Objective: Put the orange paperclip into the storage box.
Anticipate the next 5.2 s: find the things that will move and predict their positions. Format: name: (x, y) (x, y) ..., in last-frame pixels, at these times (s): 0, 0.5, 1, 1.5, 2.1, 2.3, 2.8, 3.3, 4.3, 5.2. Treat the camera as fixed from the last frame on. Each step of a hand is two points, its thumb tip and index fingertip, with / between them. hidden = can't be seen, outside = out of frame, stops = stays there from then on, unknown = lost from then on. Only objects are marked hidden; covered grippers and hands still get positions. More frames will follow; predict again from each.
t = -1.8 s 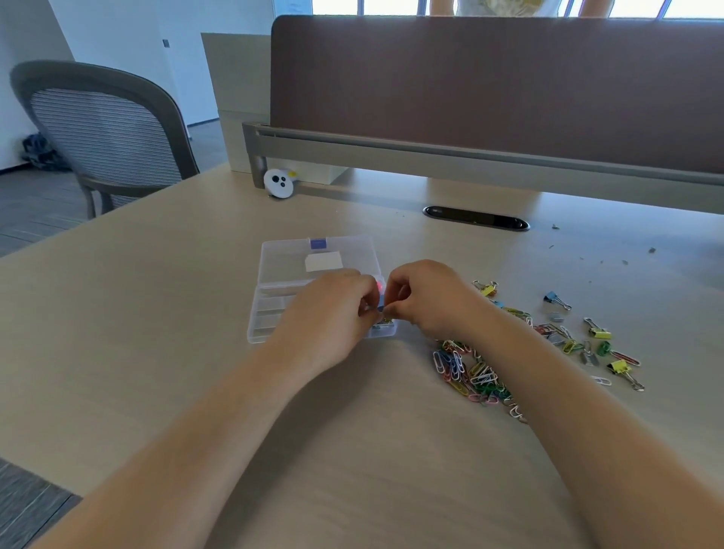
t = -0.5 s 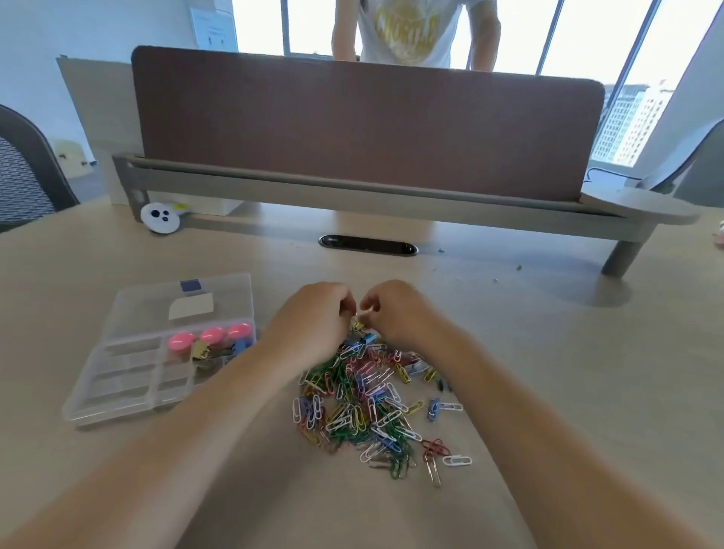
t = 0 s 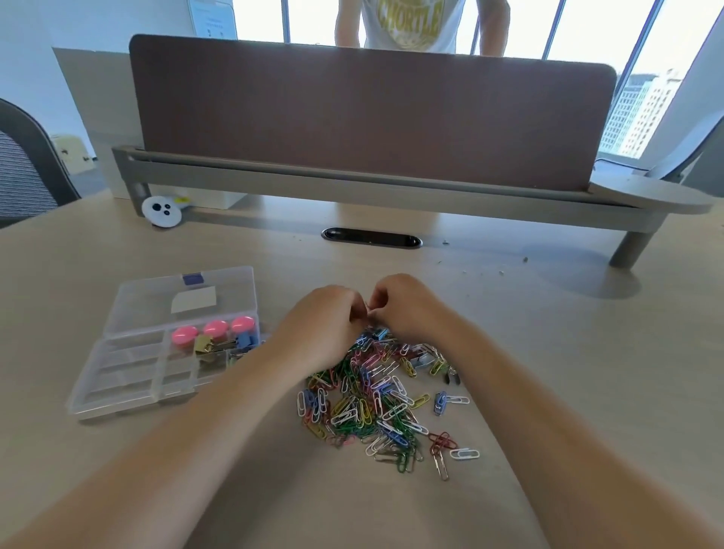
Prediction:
orange binder clip: hidden hidden hidden (372, 324) (265, 320) (224, 325) (224, 338) (223, 347) (220, 354) hidden
green binder clip: hidden hidden hidden (355, 320) (240, 319) (228, 330) (196, 357) (209, 359) (233, 362) (233, 362)
left hand: (363, 313)/(369, 315) (385, 331)/(391, 326) (379, 312)/(389, 309) (354, 299)/(368, 300) (244, 321)/(251, 316) (200, 332)/(200, 327) (191, 358)/(201, 352) (206, 367)/(202, 371) (197, 369)/(199, 378) (192, 355)/(198, 352)
right hand: (369, 316)/(375, 317) (422, 312)/(415, 307) (398, 305)/(381, 304) (373, 326)/(378, 323) (263, 317)/(274, 325) (223, 321)/(237, 330) (221, 333)/(235, 339) (219, 341)/(236, 347) (218, 344)/(232, 349) (237, 325)/(215, 302)

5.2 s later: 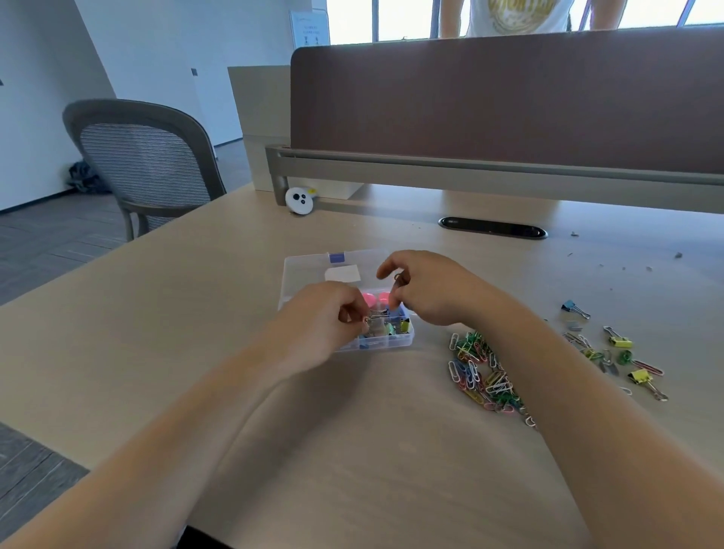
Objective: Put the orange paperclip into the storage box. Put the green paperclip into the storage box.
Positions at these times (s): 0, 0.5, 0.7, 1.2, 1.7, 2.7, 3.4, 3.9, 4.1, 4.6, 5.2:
blue binder clip: (570, 307) (570, 307) (570, 307) (570, 307) (570, 307) (570, 307) (570, 307) (584, 313) (580, 316) (605, 318) hidden
left hand: (363, 317)/(367, 315) (375, 325)/(374, 329) (365, 303)/(363, 312) (355, 307)/(360, 314) (358, 313)/(363, 320) (453, 300)/(445, 310) (583, 298)/(582, 297) (566, 308)/(585, 298) (571, 309)/(577, 305) (604, 313)/(601, 311) (611, 345)/(604, 350)
right hand: (397, 296)/(376, 275) (379, 300)/(382, 298) (372, 301)/(375, 302) (376, 310)/(373, 315) (377, 310)/(374, 313) (459, 292)/(467, 298) (618, 314)/(614, 320) (598, 318)/(635, 330) (605, 336)/(644, 339) (655, 336)/(643, 340) (632, 379)/(672, 390)

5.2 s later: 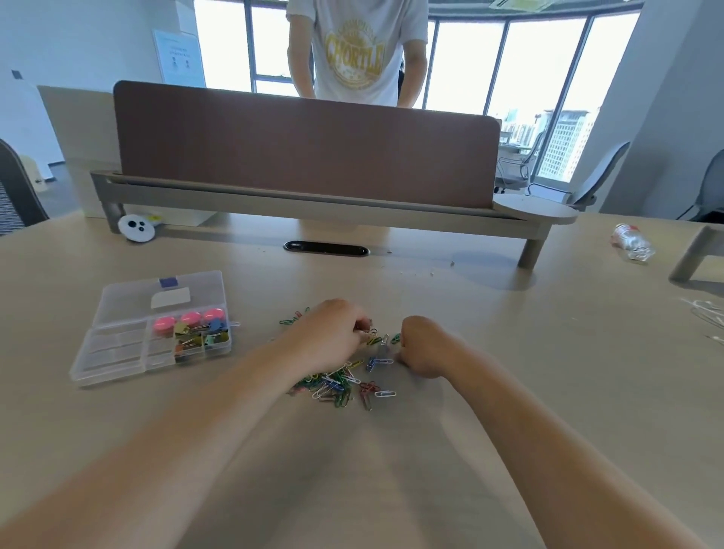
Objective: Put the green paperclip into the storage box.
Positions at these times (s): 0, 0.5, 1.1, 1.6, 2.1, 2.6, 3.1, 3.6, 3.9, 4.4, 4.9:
yellow binder clip: hidden hidden (347, 345) (185, 328) (174, 323) (184, 319) (168, 325) (157, 328) (152, 322) (144, 334) (136, 347)
left hand: (368, 328)/(368, 333) (361, 338)/(364, 339) (317, 343)/(315, 341) (152, 322)/(151, 326) (146, 342)/(152, 345) (142, 347)/(151, 352) (147, 325)/(148, 334) (154, 320)/(151, 310) (158, 323)/(151, 314) (142, 336)/(155, 326) (147, 345)/(158, 338)
right hand: (398, 352)/(414, 354) (400, 350)/(410, 362) (349, 340)/(344, 346) (187, 314)/(194, 317) (175, 308)/(186, 312) (182, 308)/(191, 315) (169, 318)/(165, 317) (158, 321)/(160, 320) (155, 318)/(156, 322) (164, 313)/(163, 318) (164, 322)/(165, 321)

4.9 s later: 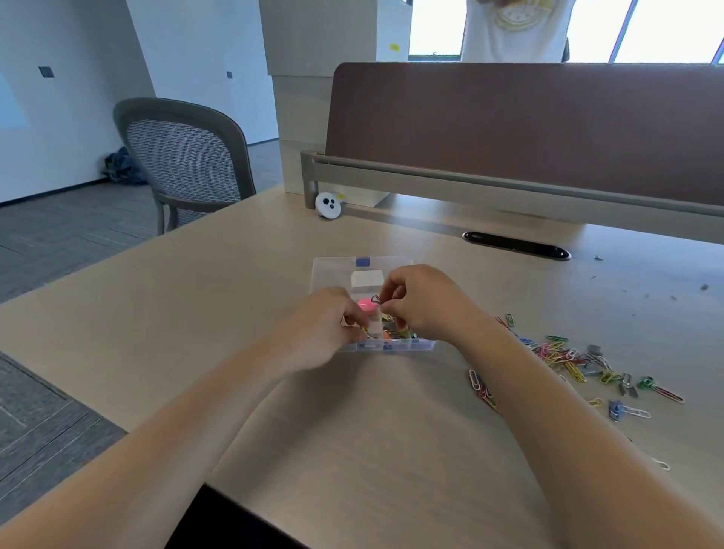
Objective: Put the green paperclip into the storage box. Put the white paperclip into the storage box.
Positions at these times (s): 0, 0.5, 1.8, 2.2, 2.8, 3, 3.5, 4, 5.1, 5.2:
yellow binder clip: (380, 300) (379, 303) hidden hidden (375, 329) stops
left hand: (364, 326)/(370, 321) (363, 316)/(364, 317) (355, 311)/(363, 319) (362, 319)/(366, 322) (372, 306)/(370, 316) (384, 298)/(380, 309) (583, 341)/(580, 346) (595, 345)/(594, 341) (594, 342)/(589, 343) (590, 341)/(587, 343)
right hand: (380, 307)/(381, 305) (383, 301)/(377, 304) (383, 315)/(381, 323) (382, 315)/(378, 321) (381, 308)/(378, 312) (412, 289)/(410, 294) (612, 349)/(607, 352) (613, 341)/(590, 329) (626, 349)/(602, 348) (601, 357)/(591, 348)

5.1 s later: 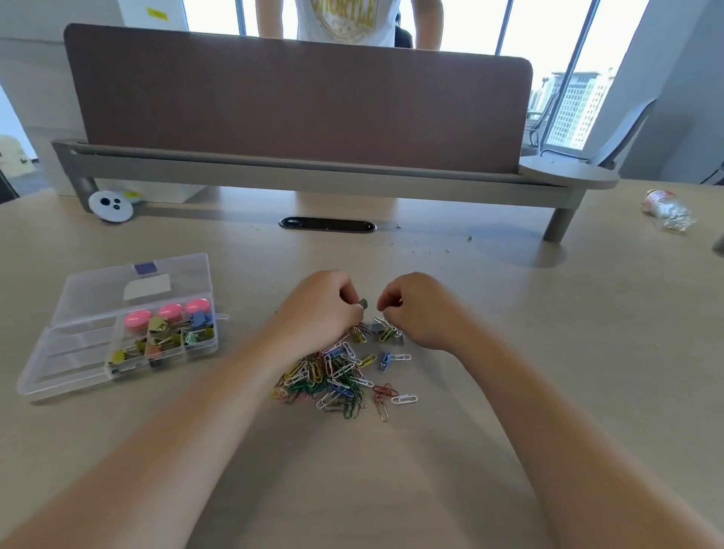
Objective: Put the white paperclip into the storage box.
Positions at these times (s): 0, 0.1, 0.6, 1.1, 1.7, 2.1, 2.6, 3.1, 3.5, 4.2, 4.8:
white paperclips: hidden hidden hidden hidden hidden hidden (382, 324) (368, 307) (335, 303) (356, 290) (331, 313)
left hand: (363, 305)/(358, 307) (360, 305)/(357, 307) (358, 308)/(369, 298) (375, 313)/(369, 319) (381, 314)/(376, 312) (380, 307)/(374, 310) (359, 299)/(370, 308) (304, 291)/(326, 303) (284, 291)/(307, 301) (301, 285)/(315, 296) (300, 306)/(310, 306)
right hand: (392, 305)/(378, 308) (376, 317)/(372, 310) (380, 322)/(374, 321) (396, 307)/(382, 315) (411, 318)/(406, 330) (389, 337)/(423, 336) (385, 315)/(389, 320) (365, 304)/(355, 305) (334, 297)/(332, 300) (340, 305)/(344, 298) (326, 303)/(332, 307)

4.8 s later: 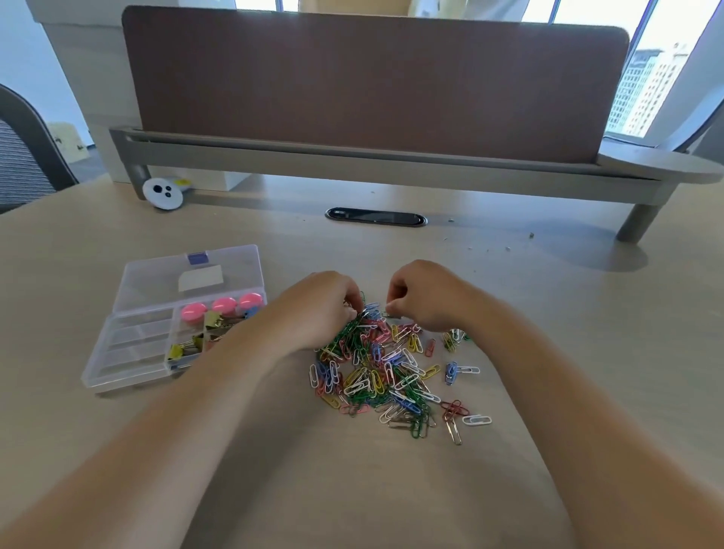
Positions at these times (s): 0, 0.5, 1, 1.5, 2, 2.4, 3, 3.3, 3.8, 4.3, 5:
white paperclips: (387, 314) (396, 307) (404, 300) (392, 302) (380, 304) (369, 302) (368, 298) (391, 283) (427, 297) (395, 325) (380, 318)
left hand: (355, 305)/(364, 306) (362, 296)/(369, 298) (362, 297)/(369, 299) (359, 295)/(372, 300) (334, 293)/(350, 306) (369, 295)/(366, 303) (364, 285)/(362, 292) (359, 289)/(360, 296) (349, 294)/(376, 305) (346, 327)/(329, 335) (336, 327)/(326, 331)
right hand: (382, 304)/(387, 307) (384, 293)/(389, 301) (379, 320)/(391, 311) (380, 299)/(396, 309) (376, 297)/(380, 309) (370, 295)/(374, 308) (365, 294)/(370, 296) (385, 284)/(388, 292) (409, 291)/(413, 303) (397, 320)/(392, 330) (371, 333)/(360, 324)

